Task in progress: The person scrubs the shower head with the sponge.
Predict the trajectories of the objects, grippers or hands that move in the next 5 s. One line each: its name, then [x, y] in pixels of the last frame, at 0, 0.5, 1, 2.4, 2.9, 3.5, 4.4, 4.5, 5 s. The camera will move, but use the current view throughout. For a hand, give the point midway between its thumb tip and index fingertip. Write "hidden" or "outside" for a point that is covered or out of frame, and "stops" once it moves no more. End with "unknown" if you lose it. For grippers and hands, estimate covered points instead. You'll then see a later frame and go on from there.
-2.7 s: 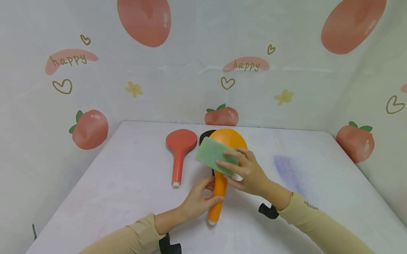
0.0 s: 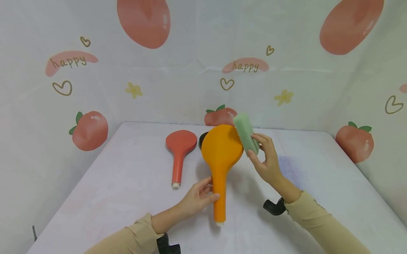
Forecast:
orange shower head: [220, 168] [218, 164] [218, 157] [221, 158] [222, 158] [221, 161] [234, 149] [232, 149] [226, 141]
green sponge: [246, 135] [247, 137] [252, 134] [252, 127] [248, 129] [239, 132] [217, 159] [215, 161] [221, 159]
left hand: [219, 187] [217, 184] [213, 180] [205, 175] [205, 175] [205, 176] [206, 178] [206, 179] [210, 177]
right hand: [250, 146] [251, 145] [259, 139] [258, 130] [250, 133] [238, 141] [213, 175] [212, 178] [221, 174]

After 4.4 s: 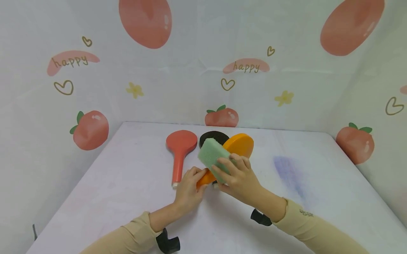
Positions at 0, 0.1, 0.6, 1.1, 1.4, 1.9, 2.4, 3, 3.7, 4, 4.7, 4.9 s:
orange shower head: [234, 149] [232, 149] [226, 141] [215, 161] [216, 161] [219, 163] [218, 168] [220, 175] [222, 173] [221, 172] [219, 170] [217, 169]
green sponge: [217, 159] [215, 161] [221, 159] [235, 154] [244, 149] [241, 150] [232, 152] [224, 154] [227, 148] [232, 146] [232, 154] [233, 156]
left hand: [206, 178] [206, 180] [210, 177] [210, 175] [212, 176] [215, 180] [220, 186] [221, 189] [221, 190] [221, 189] [217, 187] [216, 186]
right hand: [213, 175] [212, 178] [221, 175] [235, 169] [242, 163] [238, 165] [231, 168] [226, 168] [228, 162] [231, 160] [233, 167] [235, 168]

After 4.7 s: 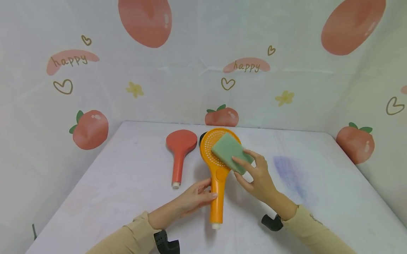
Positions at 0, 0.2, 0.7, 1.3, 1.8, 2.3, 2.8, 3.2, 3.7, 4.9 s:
orange shower head: [219, 170] [217, 169] [215, 167] [212, 165] [210, 157] [210, 157] [209, 157] [210, 163] [208, 161] [206, 161]
green sponge: [232, 154] [233, 156] [234, 159] [231, 163] [227, 176] [225, 177] [225, 175] [222, 196] [222, 201] [226, 176]
left hand: [217, 187] [216, 185] [215, 183] [213, 179] [214, 179] [206, 164] [206, 166] [203, 165] [199, 159] [200, 162]
right hand: [234, 167] [235, 168] [236, 171] [233, 177] [231, 190] [230, 191] [230, 190] [229, 206] [229, 213] [231, 191]

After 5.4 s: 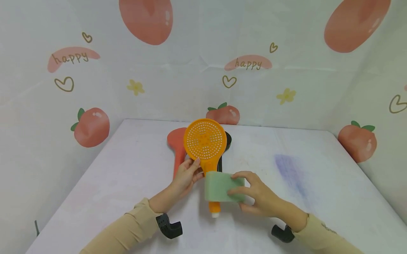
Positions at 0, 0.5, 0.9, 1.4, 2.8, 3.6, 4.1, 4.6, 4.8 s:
green sponge: [225, 187] [226, 179] [224, 196] [227, 170] [233, 167] [224, 186] [221, 203] [228, 173] [224, 189]
left hand: [200, 160] [201, 160] [199, 157] [202, 158] [210, 164] [204, 158] [203, 158] stops
right hand: [232, 199] [233, 195] [232, 205] [232, 186] [236, 182] [230, 199] [231, 211] [234, 187] [232, 201]

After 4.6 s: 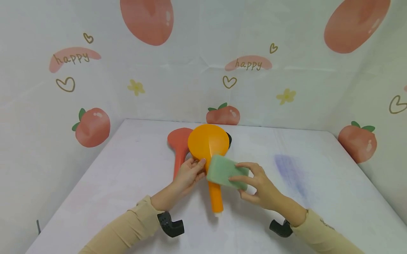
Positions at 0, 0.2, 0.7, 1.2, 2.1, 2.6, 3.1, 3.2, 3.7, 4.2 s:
orange shower head: [209, 158] [210, 160] [209, 158] [209, 155] [203, 150] [198, 145] [196, 148] [196, 148] [196, 145] [199, 144]
green sponge: [228, 173] [224, 189] [229, 168] [225, 183] [231, 183] [234, 174] [224, 185] [224, 185] [238, 165] [238, 170]
left hand: [202, 158] [201, 156] [202, 156] [199, 152] [193, 147] [187, 142] [187, 143] [186, 143] [186, 143] [189, 142]
right hand: [233, 187] [232, 200] [232, 183] [232, 196] [236, 195] [237, 189] [230, 201] [230, 200] [241, 179] [245, 175]

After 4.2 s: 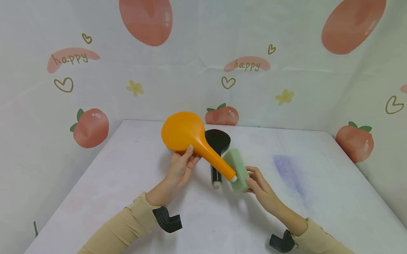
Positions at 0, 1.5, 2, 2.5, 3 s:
orange shower head: [198, 145] [227, 151] [241, 150] [249, 153] [253, 153]
green sponge: [237, 170] [267, 157] [281, 161] [286, 164] [287, 165]
left hand: [188, 142] [220, 149] [235, 147] [243, 147] [247, 148]
right hand: [244, 175] [269, 165] [283, 165] [288, 169] [289, 170]

